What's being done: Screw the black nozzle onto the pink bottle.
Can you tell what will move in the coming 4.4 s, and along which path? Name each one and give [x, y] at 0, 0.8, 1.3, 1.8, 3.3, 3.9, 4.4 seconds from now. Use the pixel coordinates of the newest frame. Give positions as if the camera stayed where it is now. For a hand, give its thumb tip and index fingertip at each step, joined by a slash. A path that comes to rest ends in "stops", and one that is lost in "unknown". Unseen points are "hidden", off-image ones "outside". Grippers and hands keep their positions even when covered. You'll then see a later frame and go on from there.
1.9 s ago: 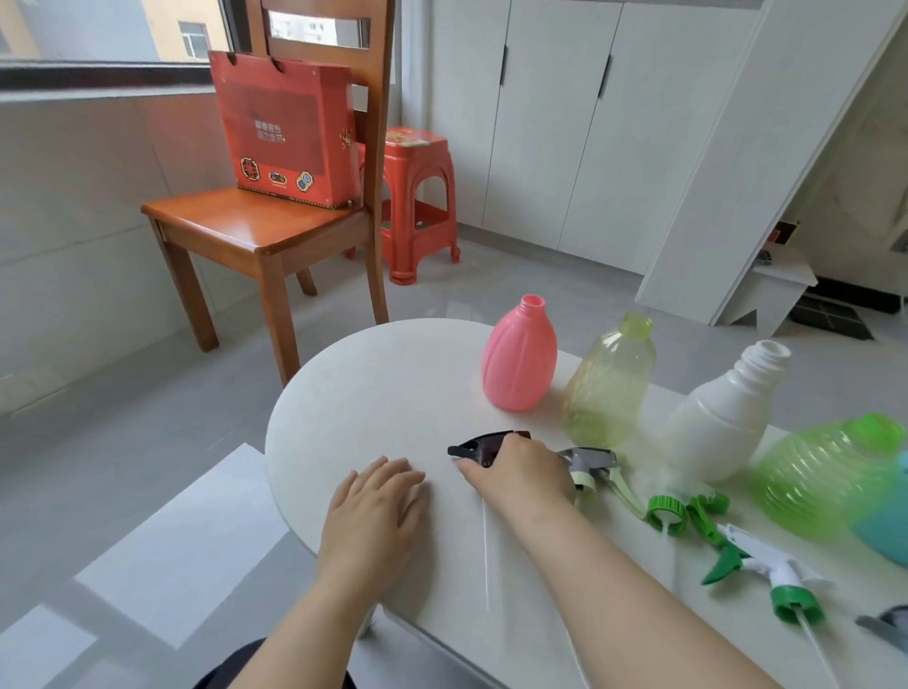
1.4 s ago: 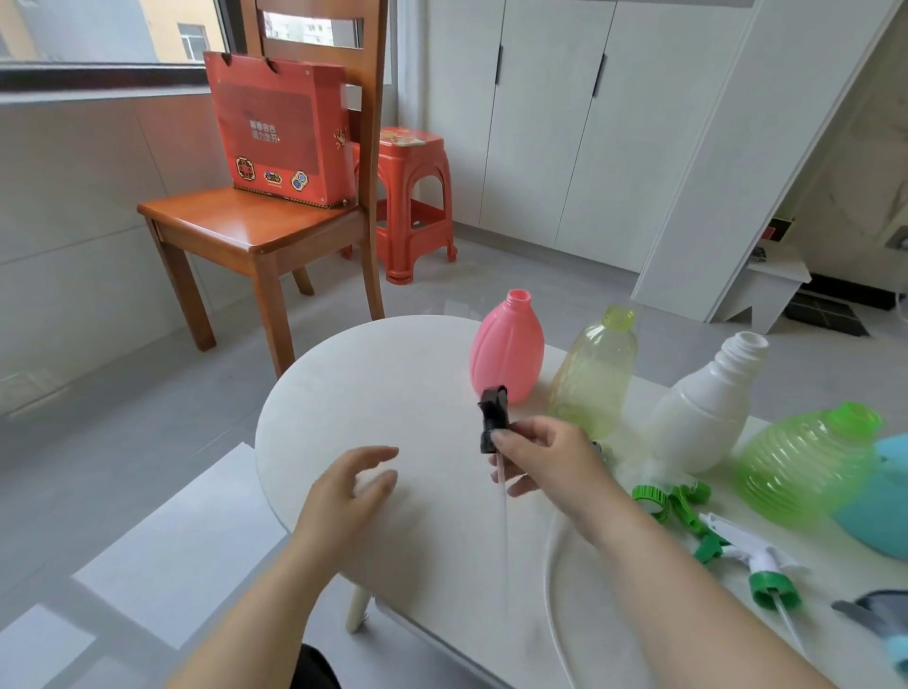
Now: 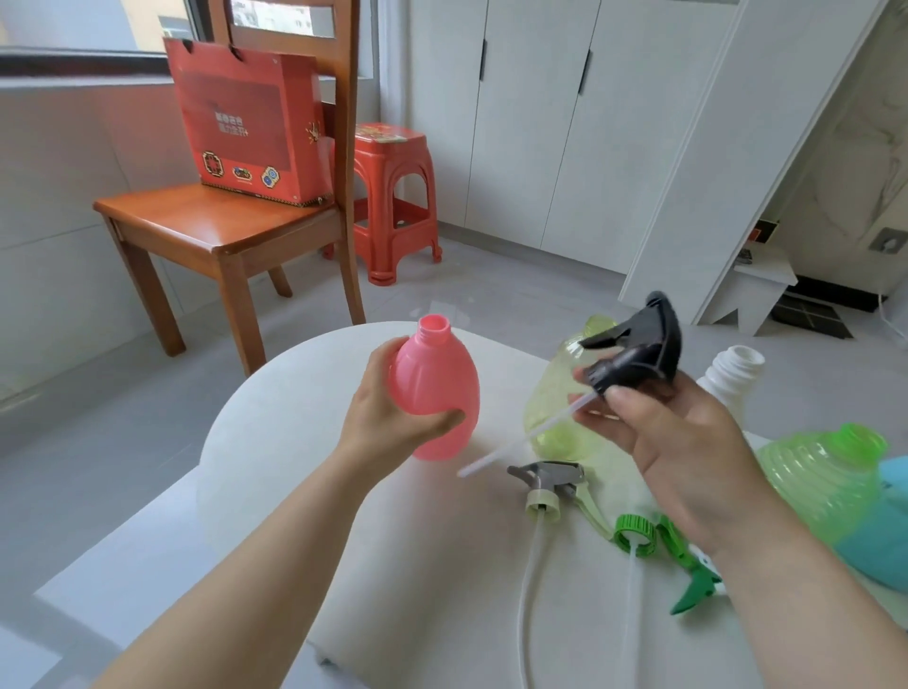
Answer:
black spray nozzle: [641, 348] [458, 302] [408, 373] [420, 376] [475, 358] [498, 357] [496, 335]
pink bottle: [434, 388] [403, 476] [401, 482] [408, 486] [453, 465] [456, 466] [449, 455]
left hand: [458, 411]/[414, 337] [421, 528]/[378, 408] [416, 542]/[384, 433] [416, 539]/[391, 408] [475, 504]/[434, 405] [451, 522]/[438, 425] [458, 525]/[423, 422]
right hand: [599, 394]/[596, 364] [434, 356]/[420, 334] [395, 426]/[383, 399] [399, 437]/[394, 403] [440, 407]/[468, 387] [453, 408]/[450, 392] [446, 386]/[449, 373]

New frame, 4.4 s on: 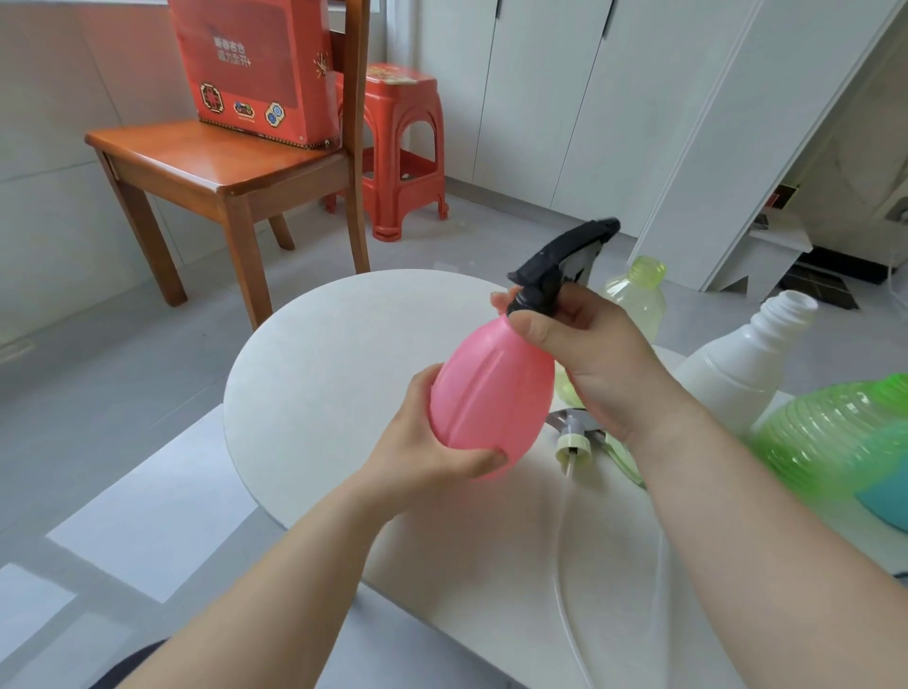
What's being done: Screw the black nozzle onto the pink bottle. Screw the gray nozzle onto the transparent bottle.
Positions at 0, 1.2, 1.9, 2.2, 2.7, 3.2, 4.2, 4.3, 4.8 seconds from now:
black spray nozzle: [556, 264] [507, 306] [510, 306] [518, 302] [557, 228] [529, 229] [538, 227] stops
pink bottle: [492, 393] [474, 427] [481, 429] [488, 423] [511, 331] [501, 328] [518, 323] stops
gray spray nozzle with pale green collar: [575, 429] [575, 429] [575, 429] [575, 429] [575, 429] [575, 429] [591, 435] [588, 434] [626, 419]
left hand: [506, 460]/[462, 361] [491, 464]/[473, 361] [488, 476]/[474, 366] [502, 475]/[479, 363] [462, 441]/[456, 395] [467, 439]/[462, 395] [464, 450]/[459, 403] [462, 458]/[458, 407] [469, 441]/[474, 407]
right hand: [499, 318]/[502, 306] [462, 363]/[463, 347] [467, 365]/[466, 341] [474, 355]/[480, 343] [520, 262]/[518, 248] [506, 266]/[510, 253] [559, 438]/[579, 436] [545, 436]/[551, 420] [587, 416]/[603, 442]

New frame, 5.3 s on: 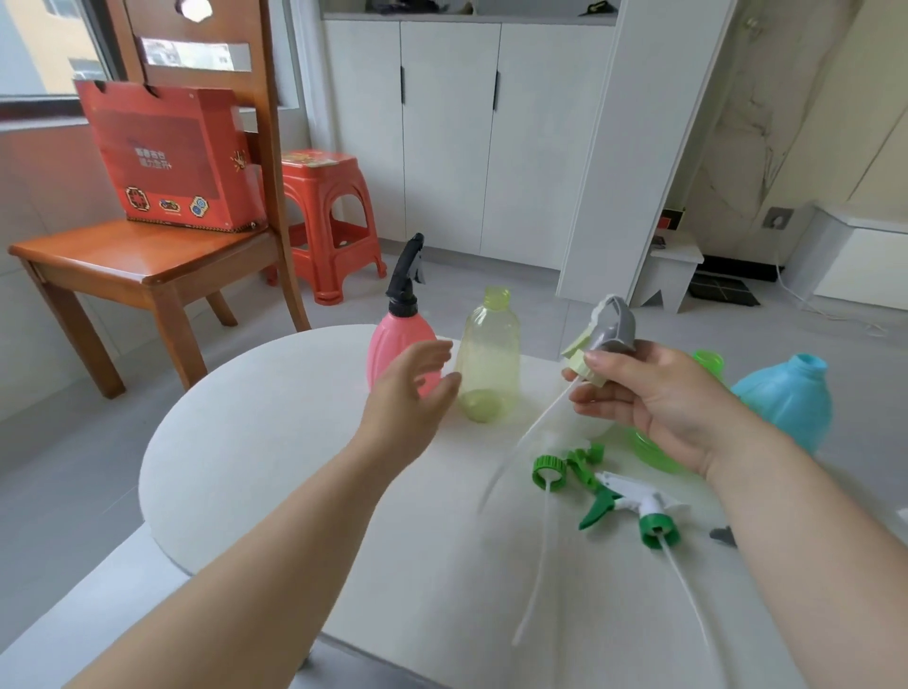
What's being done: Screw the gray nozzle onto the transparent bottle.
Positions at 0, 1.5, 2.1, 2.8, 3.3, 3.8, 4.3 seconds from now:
gray spray nozzle with pale green collar: [607, 334] [601, 227] [476, 242] [335, 321] [344, 334] [335, 348] [345, 353]
transparent yellowish bottle: [488, 358] [325, 475] [336, 472] [383, 475] [390, 454] [396, 471] [410, 463]
left hand: [455, 374]/[455, 343] [375, 480]/[345, 397] [379, 479]/[356, 389] [423, 478]/[387, 406] [435, 466]/[381, 399] [410, 510]/[390, 425] [411, 509]/[403, 413]
right hand: [580, 354]/[580, 357] [583, 216]/[583, 234] [494, 244]/[492, 254] [391, 365]/[381, 352] [372, 381]/[399, 354] [385, 394]/[390, 363] [390, 404]/[399, 369]

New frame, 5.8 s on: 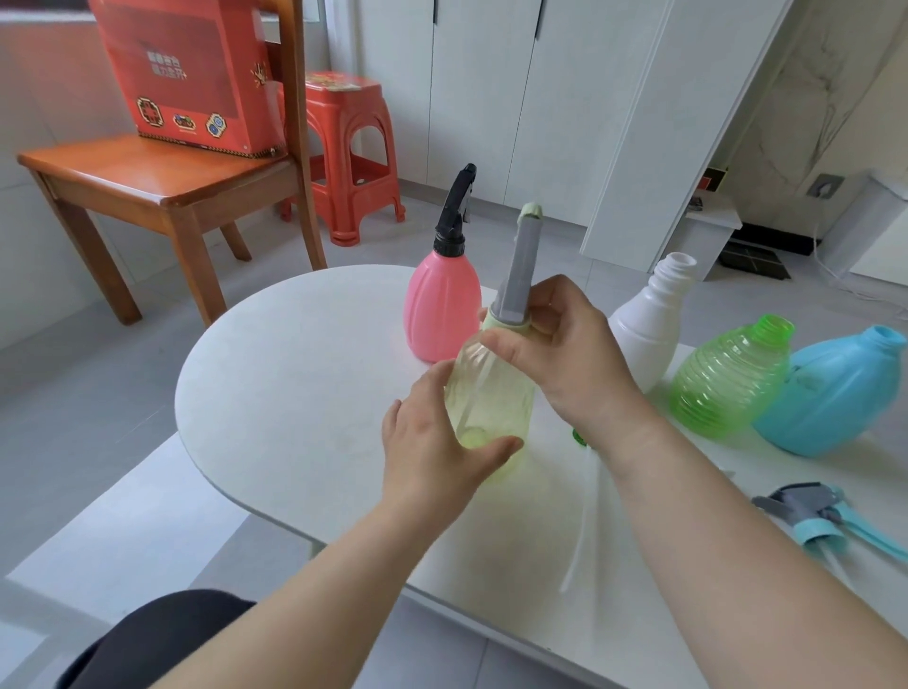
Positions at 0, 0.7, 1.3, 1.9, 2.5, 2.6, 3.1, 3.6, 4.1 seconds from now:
gray spray nozzle with pale green collar: [518, 273] [525, 273] [533, 273] [531, 272] [527, 276] [527, 274] [529, 274] [532, 272] [585, 192]
transparent yellowish bottle: [490, 398] [489, 397] [496, 399] [498, 404] [495, 408] [497, 408] [497, 407] [499, 403] [534, 313]
left hand: [516, 437]/[456, 353] [520, 433]/[465, 352] [522, 444]/[474, 357] [521, 449]/[476, 362] [518, 454]/[490, 359] [521, 457]/[492, 357] [515, 455]/[484, 365] [525, 454]/[478, 353] [459, 420]/[451, 379]
right hand: [473, 333]/[509, 311] [472, 322]/[518, 312] [480, 327]/[528, 312] [488, 334]/[524, 313] [483, 335]/[498, 315] [480, 337]/[501, 315] [476, 329]/[493, 324] [480, 329]/[507, 314] [540, 230]/[552, 220]

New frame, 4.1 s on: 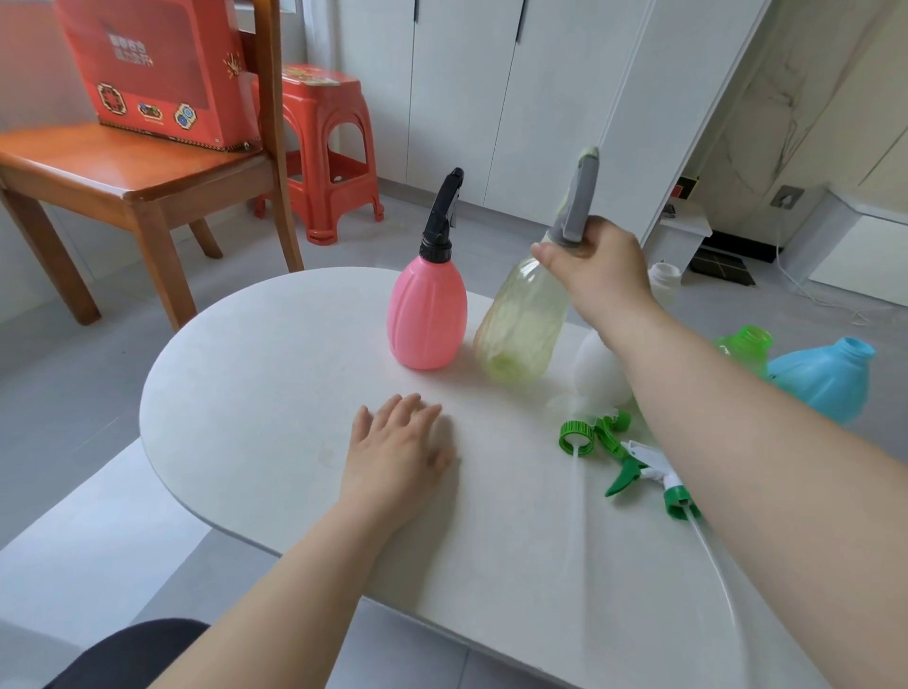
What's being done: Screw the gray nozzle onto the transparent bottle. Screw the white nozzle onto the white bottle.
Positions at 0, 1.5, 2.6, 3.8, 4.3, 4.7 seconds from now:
gray spray nozzle with pale green collar: [576, 202] [556, 213] stops
white spray nozzle with ribbed green collar: [580, 420] [579, 426] [798, 396] outside outside outside
white bottle: [604, 367] [604, 367] [604, 367] [631, 345] [651, 343] [576, 414]
left hand: [446, 430]/[436, 388] [458, 447]/[445, 403] [460, 467]/[461, 428] [682, 341]/[624, 273] [683, 317]/[662, 291] [597, 393]/[600, 353]
right hand: [530, 238]/[542, 228] [546, 407]/[591, 420] [669, 392]/[655, 394] [794, 439]/[754, 417] [796, 434]/[754, 410] [775, 435]/[746, 416]

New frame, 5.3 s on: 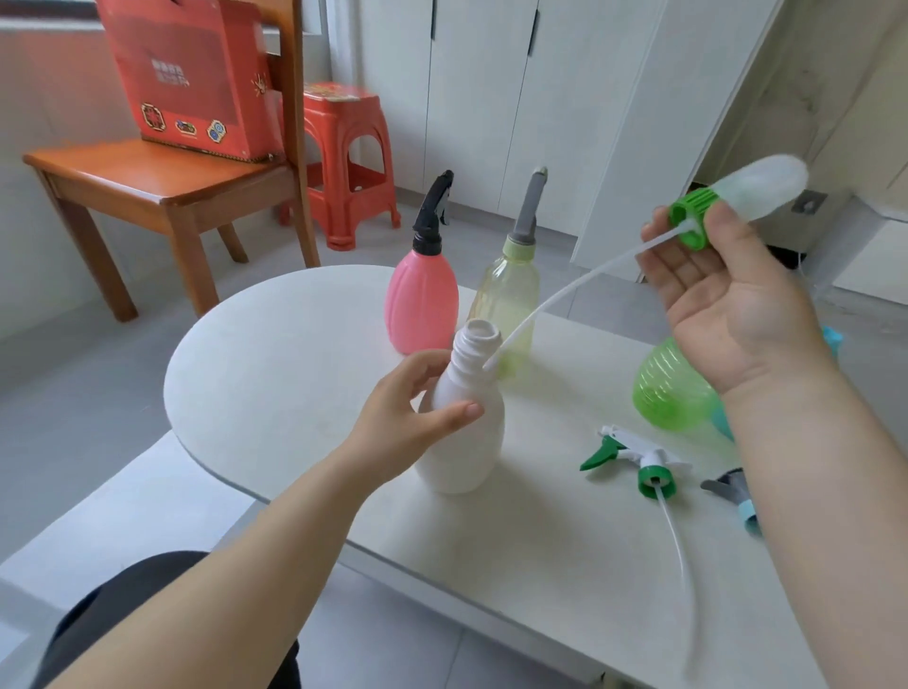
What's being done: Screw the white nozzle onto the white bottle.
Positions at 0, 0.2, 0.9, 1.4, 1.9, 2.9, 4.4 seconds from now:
white spray nozzle with ribbed green collar: [742, 196] [765, 153] [651, 96] [502, 284] [499, 290] [508, 283] [506, 277]
white bottle: [463, 418] [462, 417] [456, 416] [465, 423] [475, 418] [476, 407] [478, 395]
left hand: [487, 408]/[473, 361] [488, 407]/[472, 364] [489, 436]/[476, 375] [489, 450]/[478, 372] [500, 445]/[470, 367] [469, 437]/[480, 347] [500, 433]/[458, 355]
right hand: [705, 205]/[691, 202] [719, 164]/[702, 163] [607, 149]/[588, 139] [478, 349]/[471, 318] [473, 347]/[472, 314] [480, 340]/[474, 306] [468, 326]/[499, 312]

